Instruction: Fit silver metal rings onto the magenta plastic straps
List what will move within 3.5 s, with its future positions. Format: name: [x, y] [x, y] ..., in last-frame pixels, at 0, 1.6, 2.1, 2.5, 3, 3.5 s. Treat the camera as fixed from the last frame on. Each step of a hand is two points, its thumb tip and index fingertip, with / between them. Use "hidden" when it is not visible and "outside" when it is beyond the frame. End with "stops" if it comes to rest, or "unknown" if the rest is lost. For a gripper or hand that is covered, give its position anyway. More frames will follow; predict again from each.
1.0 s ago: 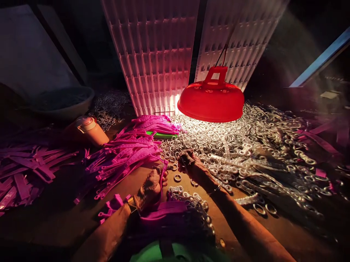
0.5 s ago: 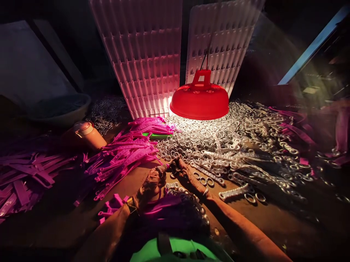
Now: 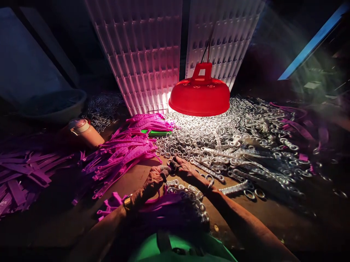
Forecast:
magenta plastic strap: [165, 177] [178, 214] [179, 210] [185, 212] [173, 208] [179, 217]
left hand: [173, 173]/[168, 176] [181, 219]/[180, 240] [183, 214]/[176, 230] [188, 211]/[185, 228] [177, 198]/[182, 208] [180, 209]/[179, 223]
right hand: [171, 167]/[172, 167] [178, 239]/[181, 233] [184, 236]/[180, 222] [210, 174]/[210, 174] [174, 222]/[167, 190] [186, 234]/[175, 211]

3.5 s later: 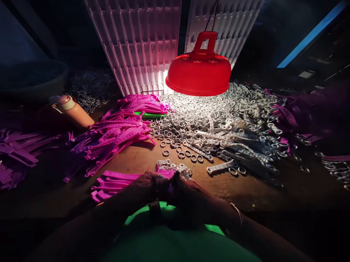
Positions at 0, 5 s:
right hand: [175, 202]/[167, 184] [177, 109]/[174, 108]

